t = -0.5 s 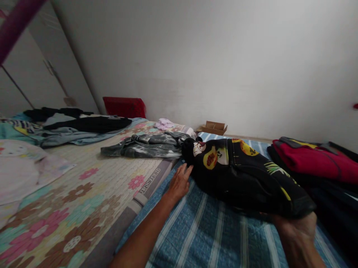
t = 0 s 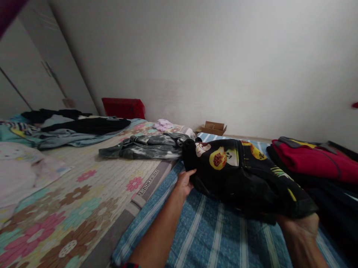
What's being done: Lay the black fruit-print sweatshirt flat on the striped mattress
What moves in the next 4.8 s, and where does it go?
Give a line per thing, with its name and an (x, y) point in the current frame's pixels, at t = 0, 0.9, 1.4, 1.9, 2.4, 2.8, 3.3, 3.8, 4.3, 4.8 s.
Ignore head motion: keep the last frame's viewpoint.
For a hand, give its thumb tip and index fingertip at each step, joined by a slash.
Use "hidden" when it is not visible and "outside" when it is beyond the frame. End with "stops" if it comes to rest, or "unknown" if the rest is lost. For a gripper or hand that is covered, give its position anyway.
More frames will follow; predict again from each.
black fruit-print sweatshirt: (242, 179) (244, 186) (221, 177) (196, 160) (204, 180) (204, 182) (200, 171) (209, 159) (212, 166) (203, 163)
left hand: (198, 169)/(196, 169) (197, 185)/(197, 176) (163, 160)/(163, 152) (140, 102)/(139, 101) (200, 147)/(200, 139) (231, 160)/(239, 160) (226, 124)/(229, 125) (209, 101)/(207, 104) (203, 86)/(201, 92) unknown
right hand: (300, 192)/(286, 179) (309, 205)/(295, 186) (282, 187)/(277, 182) (264, 172)/(252, 168) (244, 166)/(236, 174) (250, 159)/(235, 165) (225, 183)/(239, 167) (272, 156)/(261, 150) (279, 140)/(268, 142) (295, 151)/(284, 146)

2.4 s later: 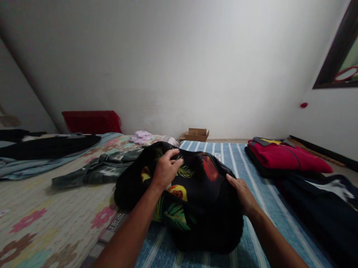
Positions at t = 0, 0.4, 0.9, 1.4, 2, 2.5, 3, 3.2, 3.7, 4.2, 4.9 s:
black fruit-print sweatshirt: (187, 197) (188, 201) (181, 189) (187, 176) (190, 184) (184, 181) (185, 182) (187, 183) (190, 185) (194, 183) (205, 187)
left hand: (181, 161)/(180, 153) (212, 172)/(220, 170) (203, 135)/(206, 136) (183, 115)/(181, 118) (174, 101)/(173, 107) unknown
right hand: (226, 175)/(219, 184) (229, 167)/(217, 174) (209, 198)/(221, 177) (245, 165)/(236, 159) (249, 149)/(241, 150) (264, 156)/(256, 152) (262, 141)/(262, 144) (261, 139)/(260, 142) (261, 139)/(260, 142) (262, 145)/(262, 148) (252, 162)/(254, 165)

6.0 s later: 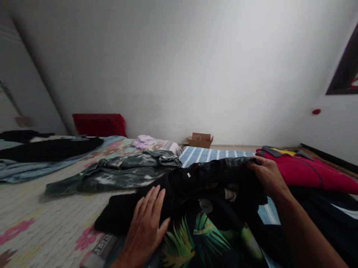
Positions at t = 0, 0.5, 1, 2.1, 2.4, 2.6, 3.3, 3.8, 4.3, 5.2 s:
black fruit-print sweatshirt: (199, 212) (197, 208) (200, 170) (209, 193) (208, 195) (208, 195) (212, 188) (213, 187) (213, 185) (213, 195)
left hand: (164, 216)/(167, 190) (141, 158)/(148, 153) (171, 113)/(170, 116) (181, 164)/(184, 174) (187, 163)/(189, 165) (188, 162)/(189, 161) (187, 160)/(182, 157) (184, 198)/(179, 192) (184, 192)/(185, 196) (166, 196)/(166, 191)
right hand: (242, 162)/(240, 162) (243, 158)/(237, 158) (238, 116)/(238, 122) (242, 168)/(246, 171) (239, 165)/(245, 168) (240, 166)/(243, 167) (238, 160)/(240, 163) (252, 217)/(242, 204) (241, 213)/(245, 194) (311, 257)/(286, 231)

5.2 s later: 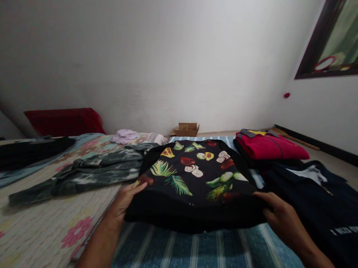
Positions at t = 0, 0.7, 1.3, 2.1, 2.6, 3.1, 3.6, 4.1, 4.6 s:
black fruit-print sweatshirt: (196, 179) (198, 187) (196, 190) (197, 191) (200, 193) (199, 191) (192, 190) stops
left hand: (150, 187)/(150, 182) (147, 213)/(146, 205) (135, 215)/(135, 202) (136, 225)/(133, 216) (168, 206)/(170, 203) (189, 212)/(187, 198) (189, 211)/(181, 196) (204, 192)/(197, 181) (201, 182)/(191, 175)
right hand: (267, 210)/(252, 196) (256, 211)/(258, 201) (262, 225)/(254, 220) (258, 223)/(260, 232) (261, 224)/(267, 233) (265, 226)/(271, 236) (217, 221)/(219, 205) (215, 223)/(218, 206) (216, 224)/(217, 208)

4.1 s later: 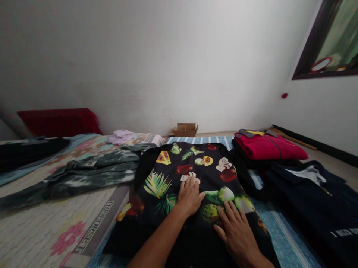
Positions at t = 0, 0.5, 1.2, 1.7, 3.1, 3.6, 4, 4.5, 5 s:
left hand: (202, 194)/(196, 183) (199, 184)/(190, 176) (200, 172)/(192, 166) (201, 160)/(195, 155) (194, 162)/(189, 158) (212, 176)/(208, 168) (218, 179)/(212, 172) (224, 189)/(220, 183) (211, 259)/(211, 260)
right hand: (213, 226)/(217, 209) (214, 228)/(215, 210) (203, 182)/(207, 174) (201, 182)/(205, 174) (215, 175)/(224, 170) (226, 175)/(228, 171) (235, 182)/(237, 183) (237, 183)/(238, 188) (239, 184)/(240, 188)

